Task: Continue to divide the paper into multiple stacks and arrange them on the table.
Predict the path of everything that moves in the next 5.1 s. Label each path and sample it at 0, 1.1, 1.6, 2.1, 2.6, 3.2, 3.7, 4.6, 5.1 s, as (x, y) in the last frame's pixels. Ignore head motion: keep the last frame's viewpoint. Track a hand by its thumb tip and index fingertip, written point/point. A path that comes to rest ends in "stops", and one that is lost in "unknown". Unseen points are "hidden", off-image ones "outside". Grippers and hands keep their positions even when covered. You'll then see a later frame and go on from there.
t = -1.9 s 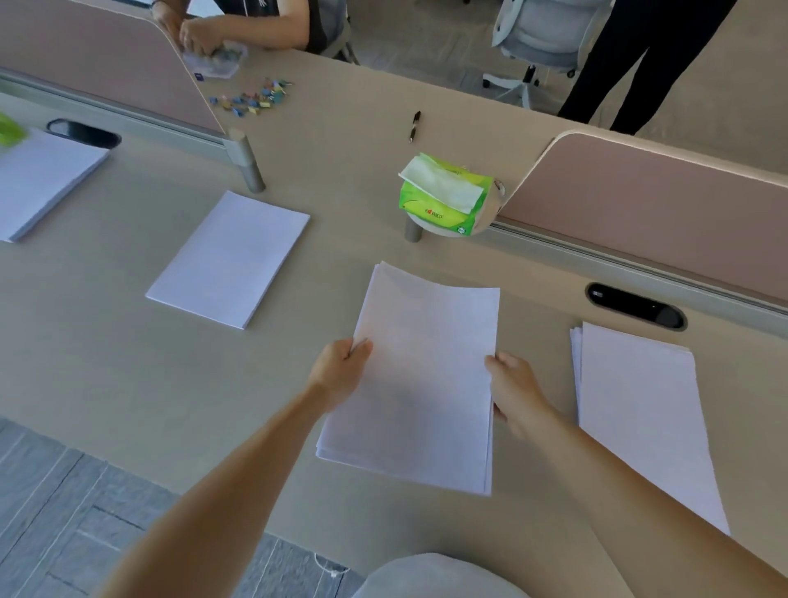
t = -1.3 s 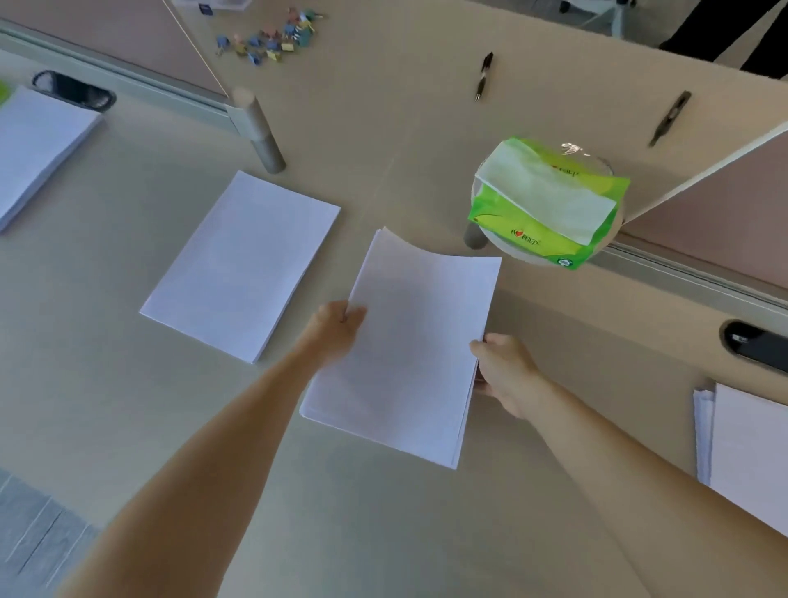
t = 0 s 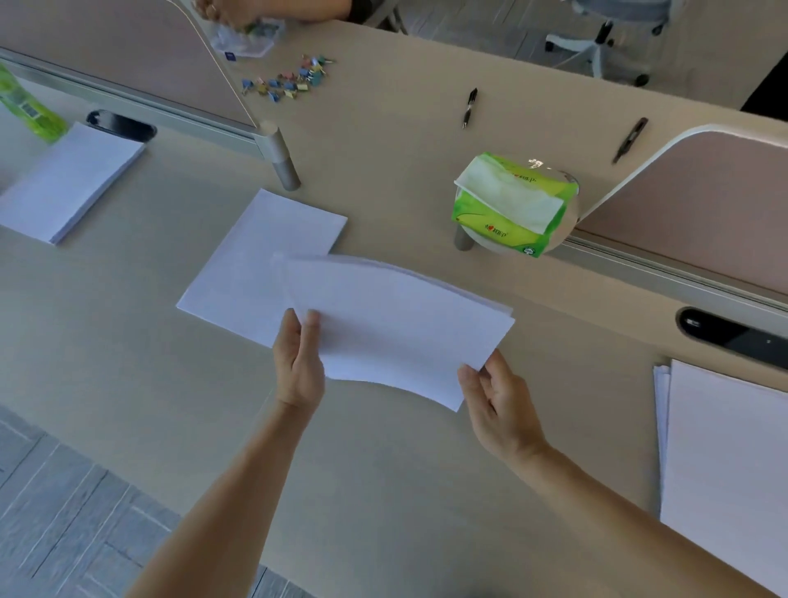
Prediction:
stack of white paper: (394, 327) (413, 344) (415, 343) (414, 345) (415, 332) (389, 335) (394, 316) (401, 316) (401, 316)
left hand: (310, 310)/(325, 321) (373, 352)/(371, 339) (384, 354)/(373, 325) (355, 355)/(352, 341) (338, 340)/(339, 335) (351, 293)/(343, 292) (362, 276)/(353, 278) (368, 293)/(357, 292) (576, 417)/(560, 427)
right hand: (463, 367)/(460, 369) (445, 362)/(454, 340) (445, 362)/(456, 342) (474, 374)/(476, 353) (488, 349)/(485, 356) (444, 329)/(448, 348) (449, 311)/(450, 327) (491, 326)/(490, 340) (759, 486)/(742, 497)

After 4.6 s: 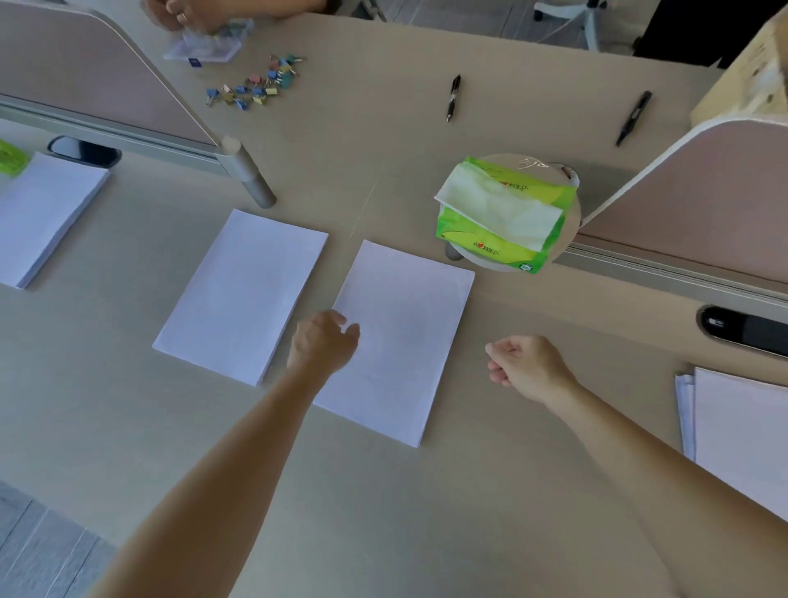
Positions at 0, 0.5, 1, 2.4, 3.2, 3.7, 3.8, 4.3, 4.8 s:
stack of white paper: (741, 438) (741, 438) (709, 473) (674, 481) (676, 493) (565, 477) (530, 482) (510, 476) (556, 468)
stack of white paper: hidden hidden hidden outside outside (717, 507) (674, 497) (651, 479) outside
left hand: (352, 320)/(342, 318) (590, 461)/(573, 470) (778, 566)/outside (750, 563)/(726, 591) (756, 535)/(728, 531) (601, 482)/(598, 496) (560, 466)/(560, 488) (548, 414)/(522, 414) outside
right hand: (489, 347)/(490, 363) outside outside outside outside (773, 520)/(755, 509) (730, 512)/(709, 498) (712, 498)/(690, 487) outside

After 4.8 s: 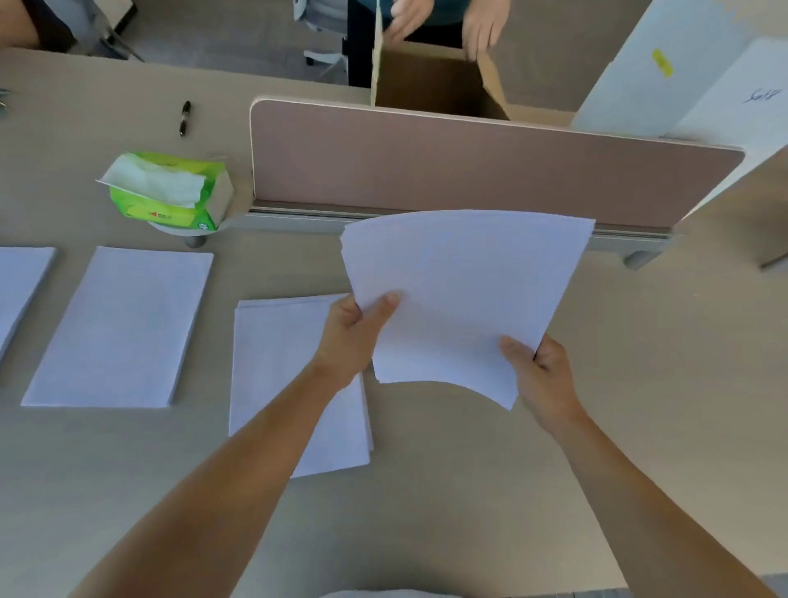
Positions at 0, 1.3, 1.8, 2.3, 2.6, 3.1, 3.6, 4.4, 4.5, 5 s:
stack of white paper: (458, 302) (507, 378) (515, 384) (514, 388) (500, 375) (496, 365) (471, 356) (437, 342) stops
left hand: (395, 298)/(405, 302) (499, 381)/(477, 358) (476, 343)/(482, 348) (482, 387)/(466, 353) (442, 385)/(443, 380) (440, 357)/(437, 374) (424, 310)/(416, 313) (398, 298)/(393, 304) (399, 289)/(390, 306) (345, 359)/(348, 376)
right hand: (501, 341)/(492, 332) (557, 374)/(538, 358) (612, 342)/(564, 354) (567, 374)/(562, 365) (561, 373)/(562, 354) (565, 350)/(566, 355) (521, 315)/(525, 326) (480, 305)/(482, 315) (486, 307)/(491, 319) (460, 342)/(461, 353)

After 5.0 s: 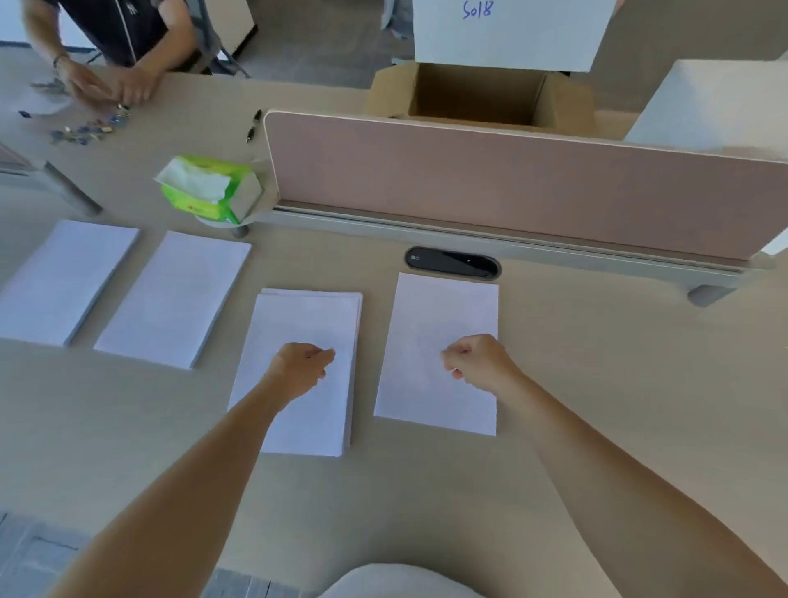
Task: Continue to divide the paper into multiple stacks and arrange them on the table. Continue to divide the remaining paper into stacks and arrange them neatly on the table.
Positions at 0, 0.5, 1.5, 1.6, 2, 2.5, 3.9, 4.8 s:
stack of white paper: (299, 367) (299, 367) (300, 371) (298, 370) (426, 376) (637, 471) (590, 462) (557, 458)
left hand: (330, 353)/(329, 370) (256, 371)/(237, 372) (251, 376)/(243, 384) (244, 377)/(244, 384) (371, 375)/(359, 386) (588, 461)/(577, 478) (560, 467)/(530, 468) (599, 484)/(527, 461)
right hand: (445, 355)/(447, 367) (352, 375)/(358, 385) (325, 370)/(331, 371) (330, 372)/(327, 365) (475, 389)/(472, 382) (716, 491)/(710, 476) (682, 473)/(664, 466) (715, 455)/(702, 446)

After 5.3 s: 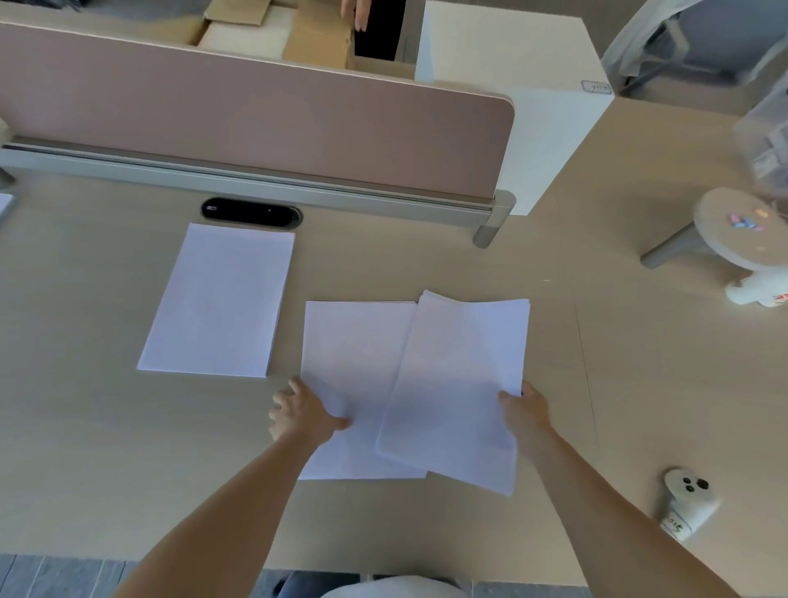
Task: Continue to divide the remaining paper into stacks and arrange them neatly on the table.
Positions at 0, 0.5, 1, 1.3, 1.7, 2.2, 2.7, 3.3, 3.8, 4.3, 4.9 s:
stack of white paper: (458, 388) (466, 382) (571, 346) (613, 367) (639, 363) (602, 377) (622, 371) (608, 331) (571, 320) (543, 305) (525, 302)
left hand: (356, 421)/(291, 386) (425, 323)/(399, 315) (515, 326)/(509, 312) (544, 333)/(522, 325) (550, 335)/(533, 331) (504, 357)/(480, 355) (510, 334)/(514, 332) (500, 332)/(503, 345) (488, 286)/(483, 305) (480, 285)/(466, 297) (439, 314)/(411, 314)
right hand: (503, 399)/(496, 387) (517, 389)/(512, 370) (594, 372)/(594, 350) (602, 355)/(600, 347) (606, 351)/(607, 344) (596, 376)/(598, 368) (613, 340)/(615, 349) (614, 347)/(617, 368) (592, 303)/(588, 318) (563, 294)/(557, 304) (521, 316)/(519, 320)

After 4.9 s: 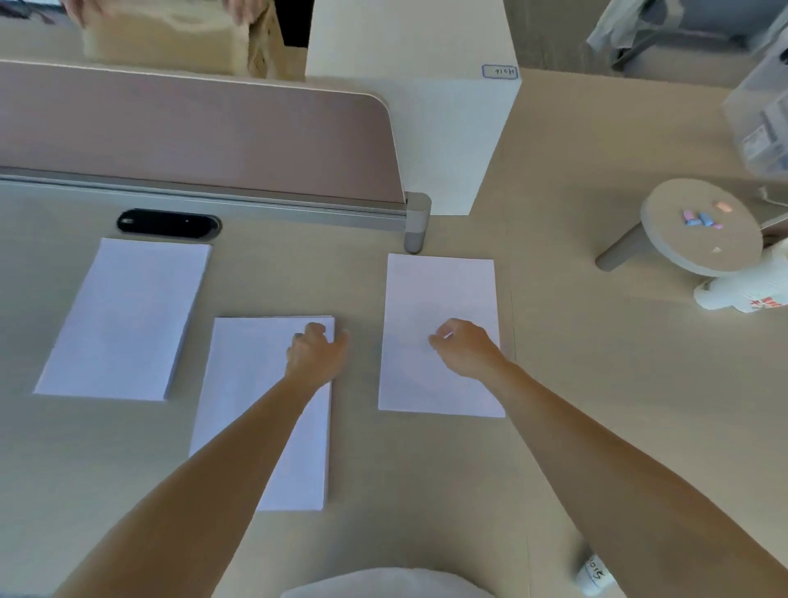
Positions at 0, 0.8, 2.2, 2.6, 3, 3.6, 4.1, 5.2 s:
stack of white paper: (262, 407) (261, 412) (274, 410) (283, 409) stops
stack of white paper: hidden hidden (382, 411) (417, 397) (506, 403) (511, 456) (511, 465) (647, 413)
left hand: (343, 332)/(321, 330) (211, 399)/(209, 414) (251, 419)/(208, 400) (342, 364)/(320, 340) (451, 401)/(439, 377) (462, 469)/(455, 450) (451, 482)/(440, 449) (565, 387)/(573, 403)
right hand: (432, 333)/(437, 335) (302, 408)/(306, 412) (413, 424)/(412, 417) (455, 414)/(449, 402) (538, 432)/(541, 429) (545, 476)/(550, 471) (545, 488)/(550, 475) (715, 398)/(716, 398)

